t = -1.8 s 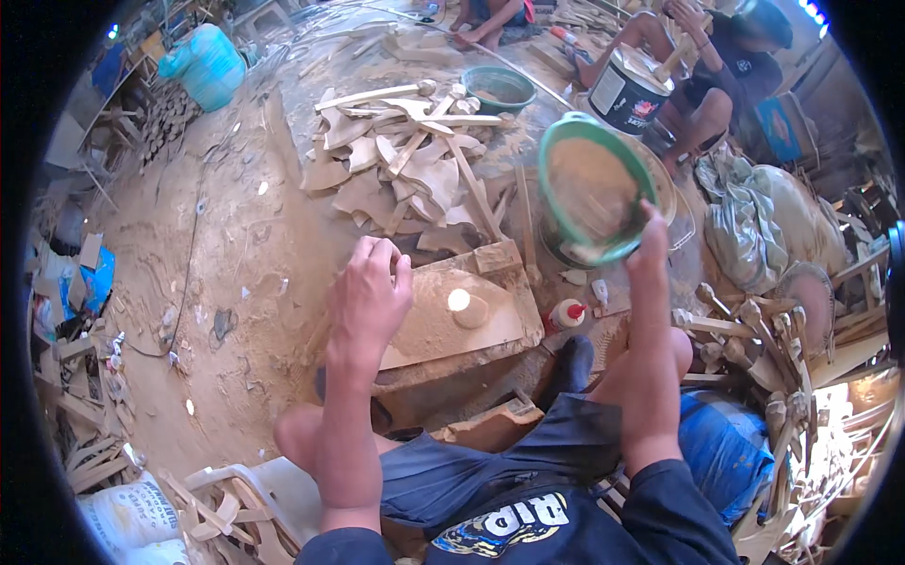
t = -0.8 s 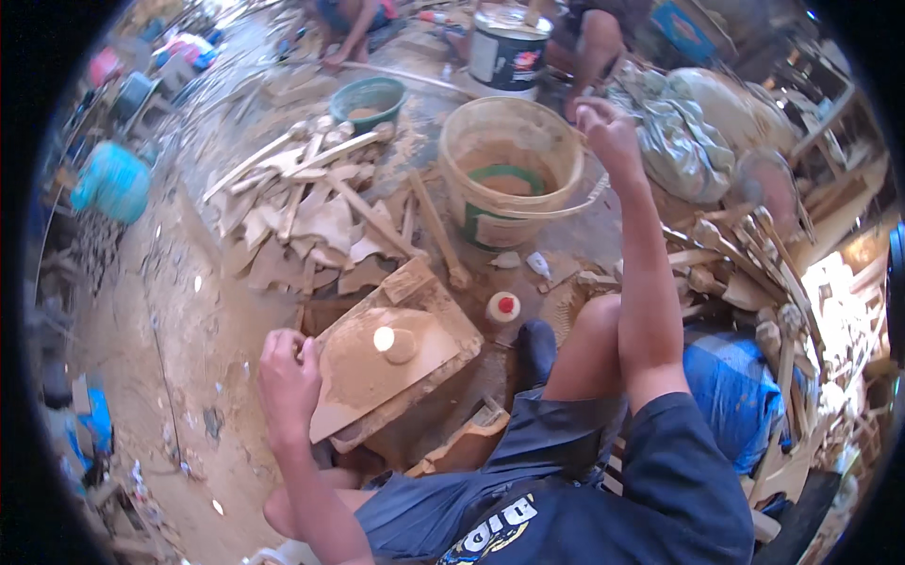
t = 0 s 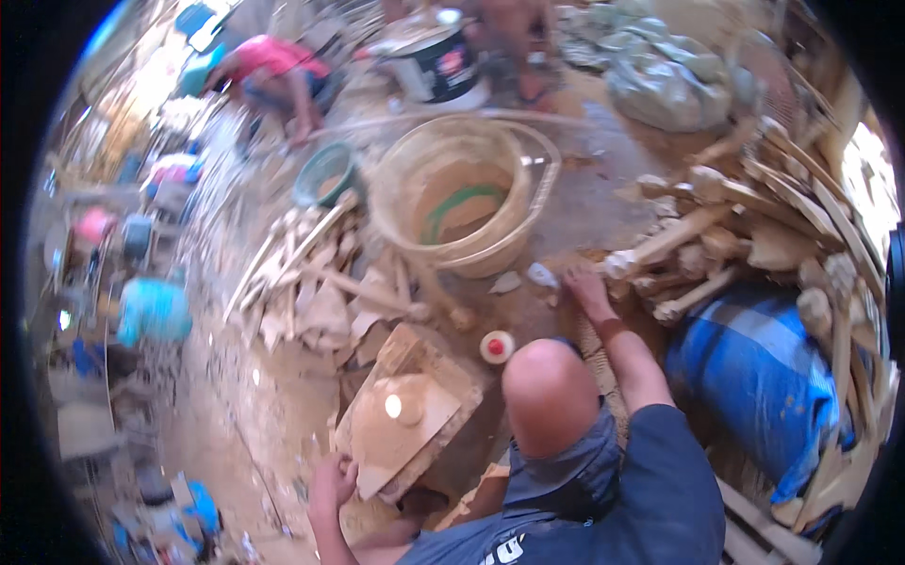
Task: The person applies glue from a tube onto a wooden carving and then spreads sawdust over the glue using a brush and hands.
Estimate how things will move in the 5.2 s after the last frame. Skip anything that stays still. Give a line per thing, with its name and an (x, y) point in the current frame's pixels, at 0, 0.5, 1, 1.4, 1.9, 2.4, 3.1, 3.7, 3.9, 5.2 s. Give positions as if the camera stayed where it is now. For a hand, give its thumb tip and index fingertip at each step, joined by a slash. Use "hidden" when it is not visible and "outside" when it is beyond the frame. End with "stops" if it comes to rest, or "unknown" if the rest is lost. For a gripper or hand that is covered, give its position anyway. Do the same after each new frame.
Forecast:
flat scraper blade: hidden hidden (470, 289) (442, 422) (421, 415) (420, 414) (411, 410) (409, 414) (409, 423) (434, 404)
left hand: (352, 467)/(345, 465) (372, 465)/(357, 453) (404, 471)/(356, 427) (397, 462)/(358, 423) (382, 447)/(358, 423) stops
right hand: (565, 286)/(561, 276) (586, 317)/(581, 303) (499, 322)/(480, 290) (463, 437)/(453, 415) (444, 427)/(428, 408) (455, 430)/(432, 419) (440, 420)/(422, 413) (433, 424)/(421, 417) (432, 429)/(423, 425) (441, 396)/(441, 387)

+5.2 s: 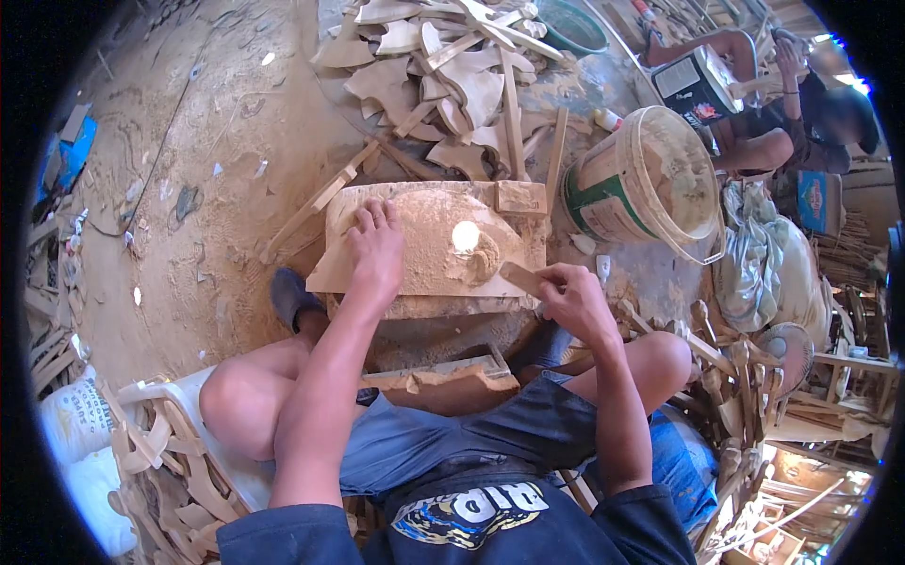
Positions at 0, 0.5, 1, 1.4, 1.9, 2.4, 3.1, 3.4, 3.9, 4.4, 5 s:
flat scraper blade: (522, 278) (504, 257) (501, 270) (500, 259) (508, 257) (506, 275) (502, 254) (490, 268) (520, 274) (488, 256) (482, 262)
right hand: (546, 283)/(541, 273) (524, 268)/(520, 259) (514, 306)/(503, 284) (518, 298)/(506, 277) (525, 291)/(516, 275) (525, 282)/(521, 279) (527, 298)/(509, 275) (520, 304)/(500, 284) (540, 281)/(535, 273) (509, 294)/(495, 268) (512, 303)/(486, 280)

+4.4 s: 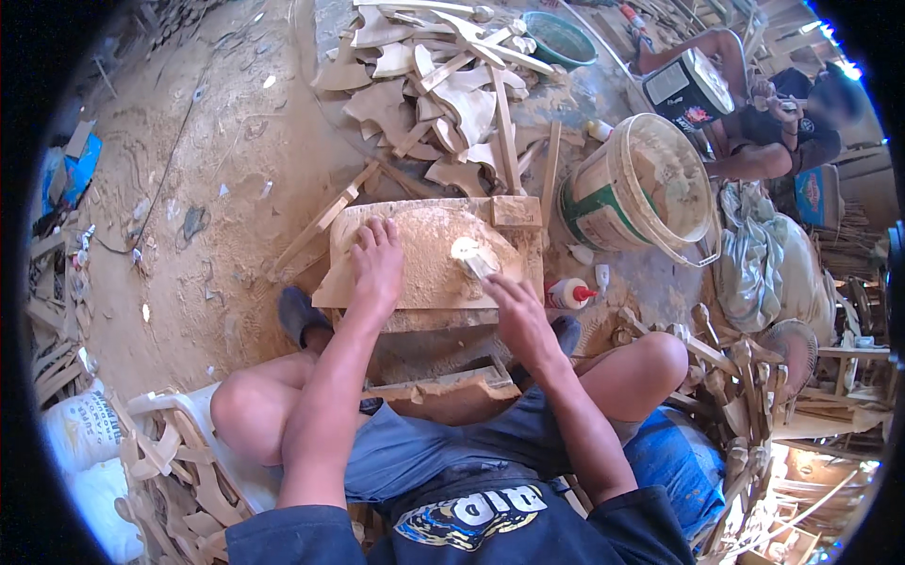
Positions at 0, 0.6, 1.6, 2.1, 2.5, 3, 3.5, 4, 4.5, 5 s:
flat scraper blade: (482, 270) (476, 276) (477, 277) (488, 277) (489, 278) (480, 264) (517, 273) (506, 274) (516, 268) (491, 277)
left hand: (380, 263)/(383, 221) (381, 262)/(383, 222) (379, 264)/(381, 222) (377, 266)/(382, 221) (379, 266)/(383, 222) (377, 274)/(381, 218) (379, 295)/(382, 219) (372, 323)/(353, 227) (394, 327)/(382, 209) (381, 322)/(388, 237)
right hand: (504, 305)/(489, 281) (507, 314)/(481, 293) (503, 312)/(484, 295) (514, 309)/(497, 293) (516, 308)/(499, 293) (506, 302)/(489, 278) (530, 287)/(530, 276) (525, 288)/(527, 273) (535, 284)/(536, 271) (511, 296)/(512, 283)

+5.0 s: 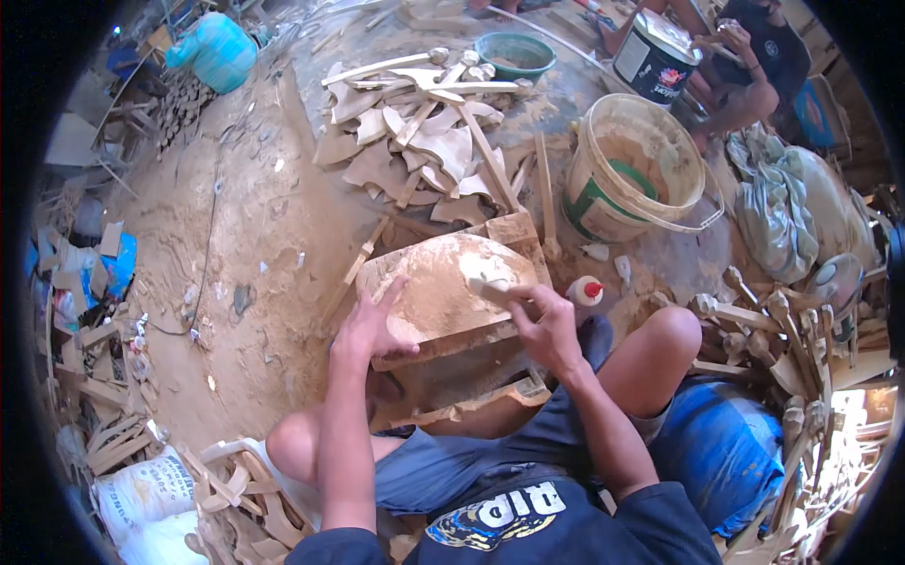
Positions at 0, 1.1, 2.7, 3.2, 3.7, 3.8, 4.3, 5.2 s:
flat scraper blade: (492, 292) (499, 272) (506, 286) (508, 288) (477, 272) (480, 271) (500, 263) (540, 290)
right hand: (513, 305)/(513, 293) (507, 268)/(511, 260) (519, 284)/(517, 276) (526, 286)/(522, 276) (499, 266)/(501, 258) (503, 263)/(504, 255) (521, 254)/(520, 252) (565, 286)/(561, 284)

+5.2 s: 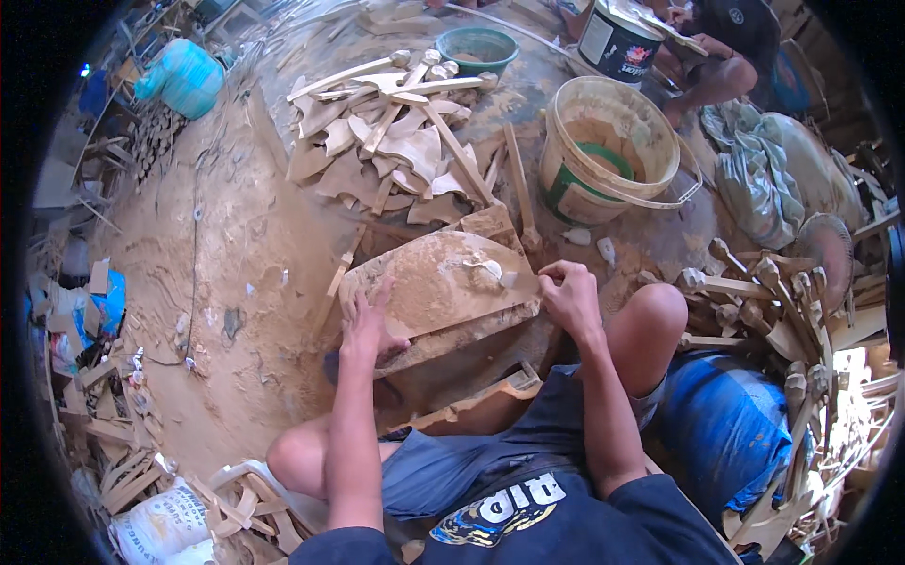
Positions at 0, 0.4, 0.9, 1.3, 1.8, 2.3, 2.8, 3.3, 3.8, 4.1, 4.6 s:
flat scraper blade: (522, 282) (513, 281) (488, 286) (482, 282) (486, 288) (525, 305) (503, 277) (498, 285) (493, 282) (519, 307) (499, 287)
left hand: (403, 346)/(390, 277) (416, 336)/(394, 262) stops
right hand: (547, 276)/(543, 274) (533, 279)/(530, 277) (512, 319)/(497, 304) (507, 313)/(492, 298) (514, 316)/(498, 304) (542, 307)/(539, 301) (513, 289)/(513, 269) (516, 327)/(505, 298) (520, 314)/(505, 290) (534, 318)/(525, 315) (512, 299)/(501, 310)

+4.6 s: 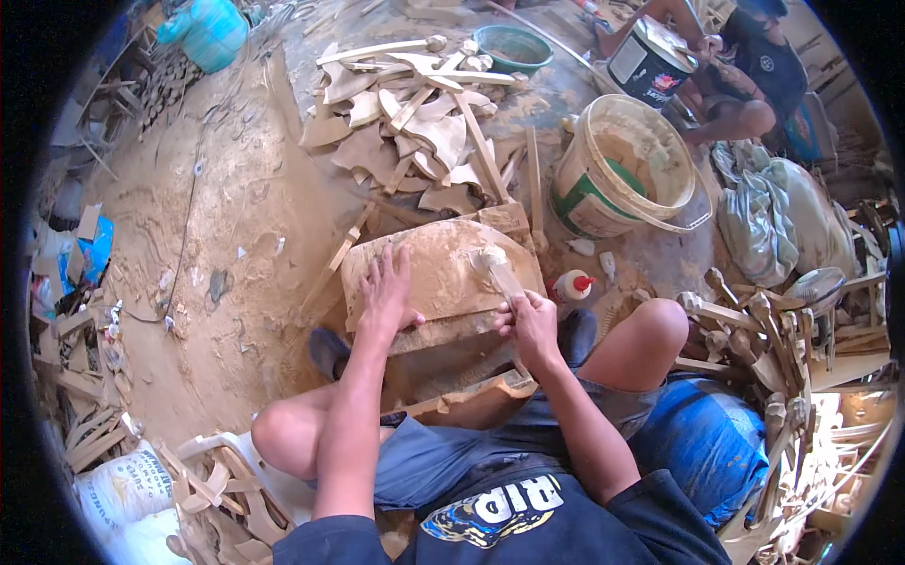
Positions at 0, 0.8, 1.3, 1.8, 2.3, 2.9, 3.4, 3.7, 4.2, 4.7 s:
flat scraper blade: (506, 282) (501, 289) (506, 293) (494, 285) (492, 286) (483, 272) (497, 269) (490, 271) (514, 276) (503, 294)
right hand: (518, 296)/(506, 306) (512, 308)/(499, 319) (517, 312)/(506, 322) (518, 325)/(510, 294) (518, 317)/(512, 291) (500, 321)/(501, 287) (509, 312)/(512, 281) (504, 308)/(504, 280) (525, 315)/(525, 289) (514, 317)/(504, 322)

